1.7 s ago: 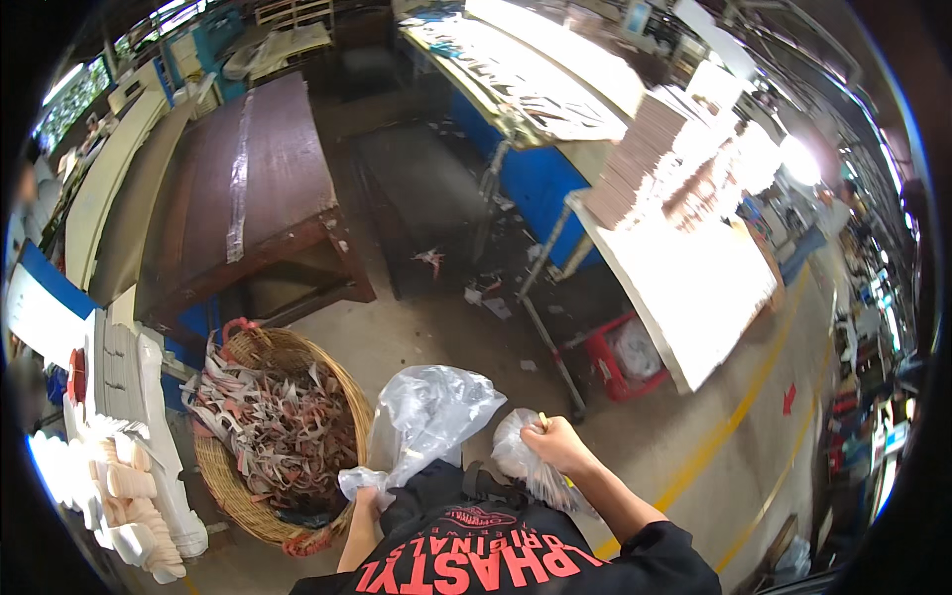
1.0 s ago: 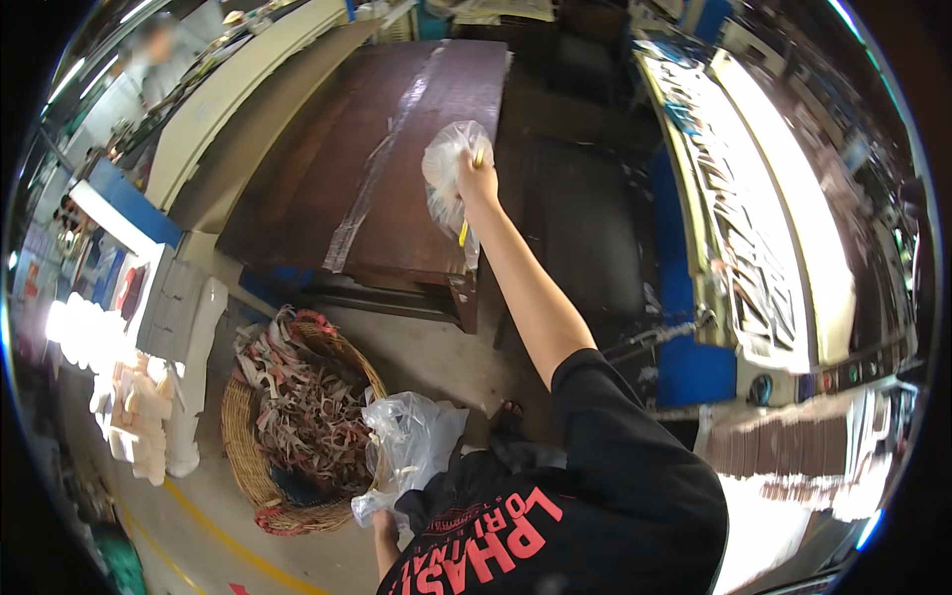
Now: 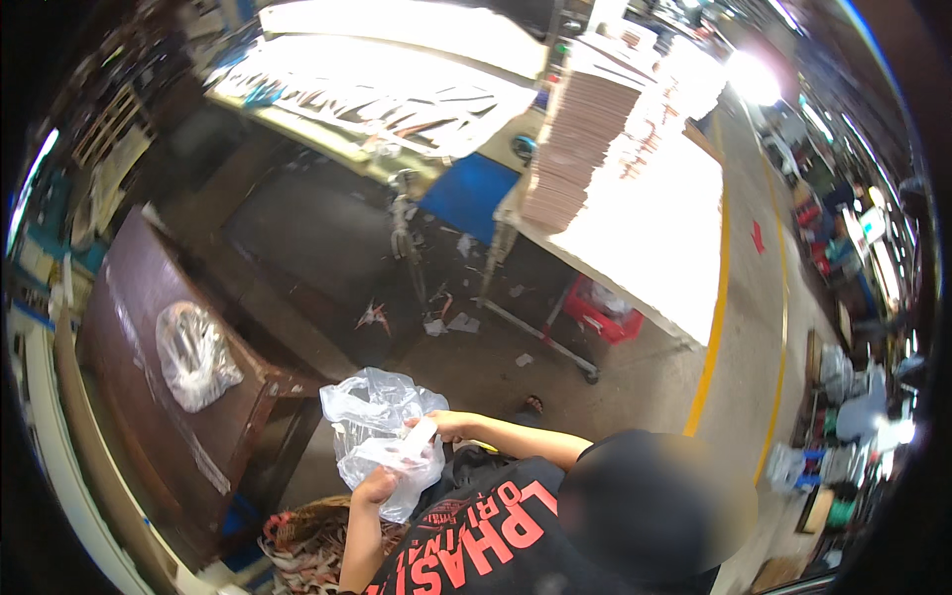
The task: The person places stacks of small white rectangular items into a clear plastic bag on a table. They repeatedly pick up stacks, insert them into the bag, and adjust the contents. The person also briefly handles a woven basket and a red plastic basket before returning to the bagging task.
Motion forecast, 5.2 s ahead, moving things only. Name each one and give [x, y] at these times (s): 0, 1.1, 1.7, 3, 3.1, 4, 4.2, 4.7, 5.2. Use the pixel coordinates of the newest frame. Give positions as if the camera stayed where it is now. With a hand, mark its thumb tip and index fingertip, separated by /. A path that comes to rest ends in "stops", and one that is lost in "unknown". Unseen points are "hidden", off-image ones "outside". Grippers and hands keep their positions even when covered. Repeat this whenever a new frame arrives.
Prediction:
large clear plastic bag: [381, 434] [681, 246] [688, 225] [713, 223] [720, 222] [636, 251] [645, 257] [656, 279] [652, 265]
white phone: [418, 437] [698, 280] [713, 212] [769, 187] [754, 182] [719, 194] [703, 179] [670, 152] hidden
yellow pen: [479, 443] hidden hidden [771, 247] [752, 243] hidden hidden hidden hidden
left hand: [414, 470]/[424, 451] [665, 302]/[684, 279] [642, 236]/[652, 213] [687, 95]/[671, 77] [723, 170]/[726, 138] [685, 220]/[702, 223] [671, 202]/[692, 206] [667, 158]/[678, 156] [633, 250]/[640, 232]
right hand: [414, 432]/[419, 437] [681, 272]/[670, 264] [710, 238]/[703, 248] [771, 224]/[763, 240] [754, 221]/[745, 239] [672, 271]/[676, 272] [677, 278]/[680, 280] [682, 316]/[684, 322] [677, 311]/[675, 315]

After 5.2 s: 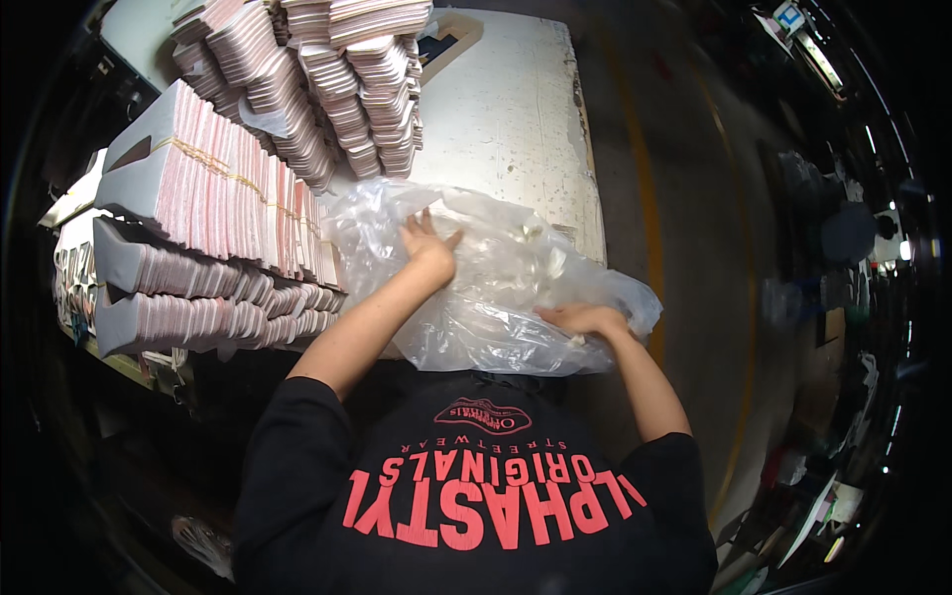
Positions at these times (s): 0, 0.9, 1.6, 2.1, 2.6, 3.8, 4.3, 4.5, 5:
large clear plastic bag: [483, 280] [478, 275] [475, 277] [479, 286] [473, 289] [464, 270] [492, 271] stops
yellow pen: hidden hidden [529, 121] [491, 158] stops
banded stack of white pieces: outside outside outside outside outside [468, 284] [540, 241] [514, 247] [521, 267]
left hand: [448, 275]/[453, 229] [445, 280]/[448, 247] [448, 319]/[478, 281] [458, 328]/[485, 285] [458, 331]/[487, 282] [443, 327]/[434, 268] [472, 346]/[456, 289] [477, 339]/[494, 308] [475, 341]/[496, 318]
right hand: [539, 342]/[546, 328] [501, 310]/[488, 290] [590, 135]/[568, 135] [453, 38]/outside outside [487, 320]/[482, 253] [528, 257]/[572, 209] [511, 288]/[546, 236] [521, 294]/[539, 250]

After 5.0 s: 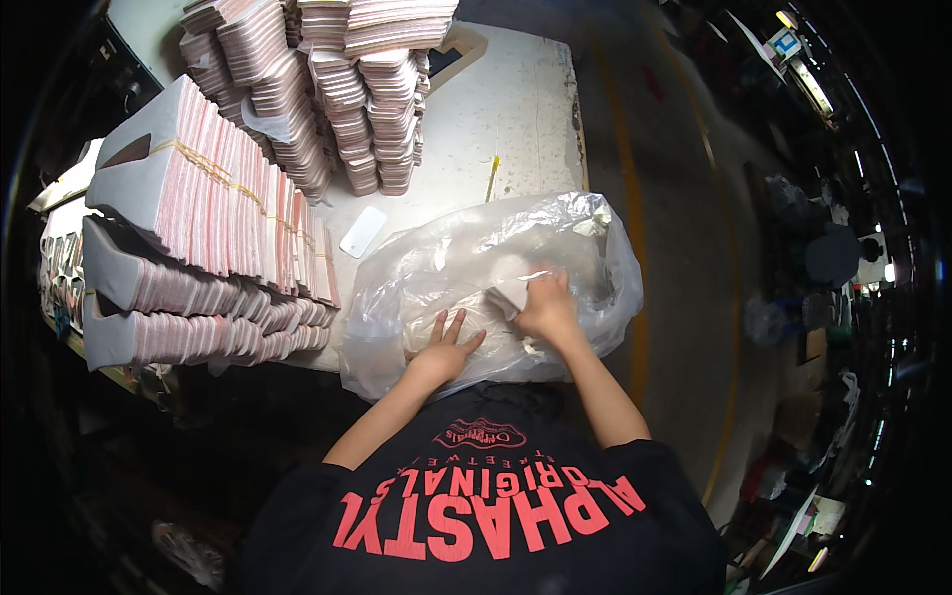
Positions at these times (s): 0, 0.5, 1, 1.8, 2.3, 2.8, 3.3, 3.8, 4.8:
large clear plastic bag: [491, 290] [496, 287] [497, 292] [498, 292] [488, 295] [468, 301] [477, 295] [469, 296] [488, 275]
banded stack of white pieces: [518, 292] [533, 278] [549, 281] [560, 283] stops
banded stack of white pieces: [376, 24] [376, 24] [376, 24] [376, 24] [376, 24] outside [380, 13] [468, 40] [494, 264]
left hand: [464, 359]/[485, 338] [460, 366]/[484, 333] [469, 362]/[469, 316] [476, 330]/[480, 301] [445, 316]/[442, 284] [451, 316]/[432, 270] [442, 276]/[434, 236] [376, 230]/[400, 233] [443, 279]/[426, 260]
right hand: [512, 315]/[532, 272] [545, 301]/[542, 262] [534, 290]/[561, 248] [535, 263]/[569, 238] [499, 297]/[517, 292] [422, 24]/outside [416, 51]/outside [507, 53]/[522, 40] [464, 302]/[482, 237]

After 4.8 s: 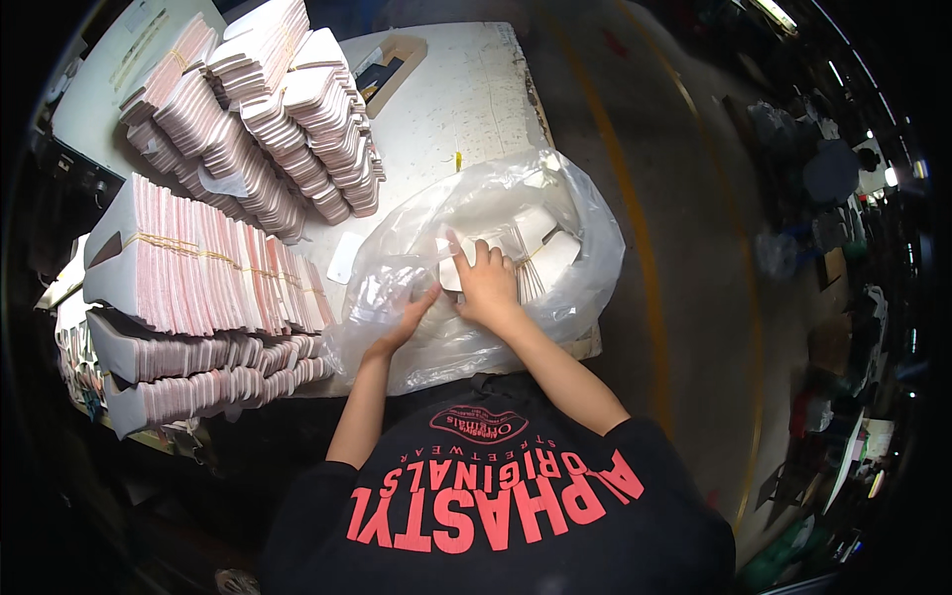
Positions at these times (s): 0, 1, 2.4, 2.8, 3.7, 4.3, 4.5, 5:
large clear plastic bag: [476, 271] [469, 283] [462, 302] [468, 282] [471, 299] [458, 306] [447, 285] [450, 282]
banded stack of white pieces: [479, 259] [513, 253] [498, 268] stops
banded stack of white pieces: [260, 48] [260, 48] [383, 100] [457, 277] [451, 267] stops
banded stack of white pieces: [317, 71] [317, 71] [317, 71] [317, 71] [305, 82] [384, 191] [445, 319] [407, 286]
left hand: [431, 285]/[414, 269] [416, 344]/[421, 283] [374, 304]/[394, 280] [371, 262]/[377, 242] [426, 322]/[417, 294] [389, 291]/[382, 259] [364, 277]/[373, 242] [393, 284]/[383, 254]
right hand: [457, 303]/[459, 236] [472, 270]/[472, 245] [412, 158]/[446, 77] [484, 319]/[484, 275] [325, 140]/[323, 75] [435, 188]/[433, 133] [473, 294]/[451, 231] [409, 320]/[408, 307]

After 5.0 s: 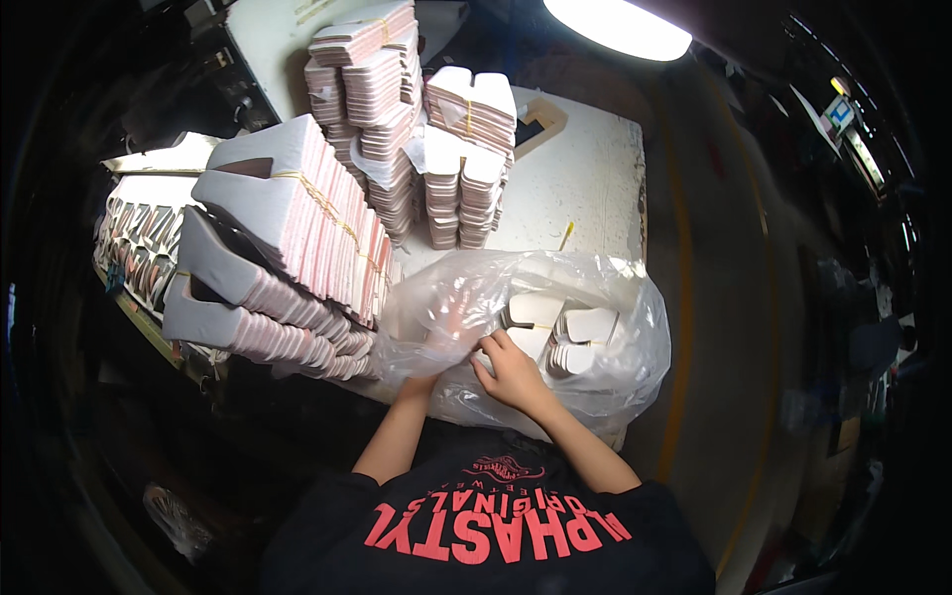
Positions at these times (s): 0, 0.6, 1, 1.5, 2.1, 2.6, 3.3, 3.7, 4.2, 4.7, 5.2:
large clear plastic bag: [524, 342] [504, 341] [526, 344] [535, 343] [527, 342] [503, 350] [508, 352] [510, 352] [508, 355] [512, 347] [499, 342]
banded stack of white pieces: [483, 330] hidden hidden hidden hidden [479, 319] [479, 319] [479, 319] [479, 319] [478, 314] [475, 300]
banded stack of white pieces: [472, 104] [468, 104] [489, 102] [565, 343] [522, 394] [494, 404] [478, 388] [471, 392] [463, 383] [494, 390] [513, 398]
left hand: [473, 324]/[476, 295] [495, 328]/[487, 289] [493, 343]/[496, 301] [467, 344]/[462, 305] [450, 412]/[444, 404] [404, 371]/[406, 352] [429, 380]/[412, 344] [436, 389]/[434, 362] [449, 442]/[446, 439] [444, 314]/[443, 293] [429, 334]/[433, 312]
right hand: [475, 361]/[479, 349] [500, 129]/[522, 86] [501, 117]/[522, 88] [587, 366]/[594, 319] [548, 387]/[543, 373] [529, 388]/[513, 407] [473, 391]/[498, 369] [474, 390]/[495, 382] [454, 395]/[484, 372] [499, 392]/[504, 375] [438, 327]/[441, 314]

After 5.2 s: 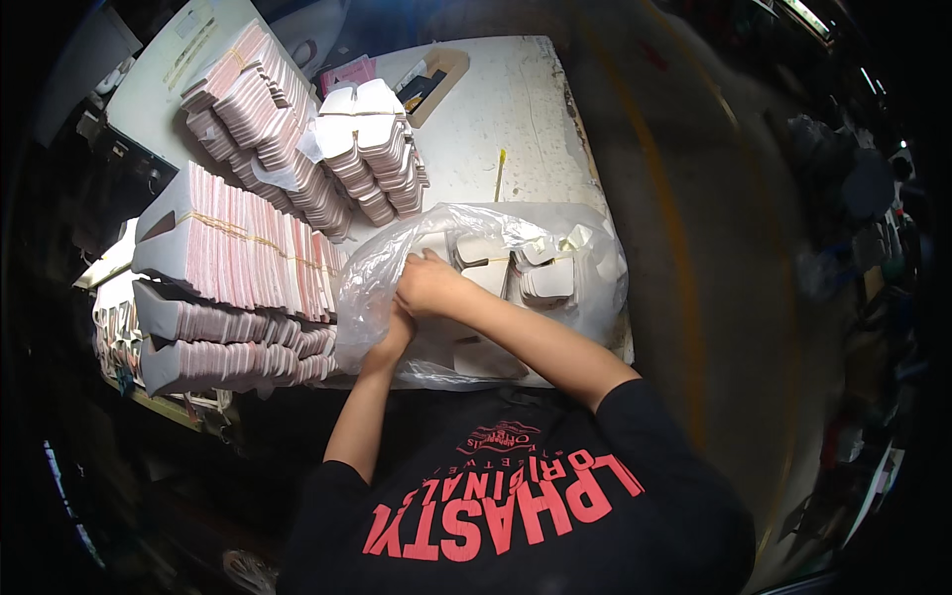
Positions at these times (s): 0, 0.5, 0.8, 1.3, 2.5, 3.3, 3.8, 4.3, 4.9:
large clear plastic bag: [479, 293] [483, 298] [477, 301] [471, 298] [472, 289] [469, 303] [496, 303] [492, 304] [472, 307]
banded stack of white pieces: [485, 354] [485, 354] [485, 354] [476, 340] [405, 298] [393, 285] [397, 297] hidden hidden
left hand: [408, 310]/[405, 287] [408, 310]/[387, 274] [401, 280]/[390, 262] [366, 264]/[364, 244] [361, 268]/[348, 239] [405, 375]/[391, 367] [445, 335]/[449, 318] [434, 329]/[429, 305] [418, 332]/[399, 299]
right hand: [401, 299]/[402, 286] [425, 288]/[432, 272] [443, 279]/[452, 265] [476, 341]/[496, 318] [398, 315]/[390, 281] [414, 308]/[393, 284] [509, 377]/[508, 369] [440, 278]/[434, 281] [368, 166]/[383, 109]

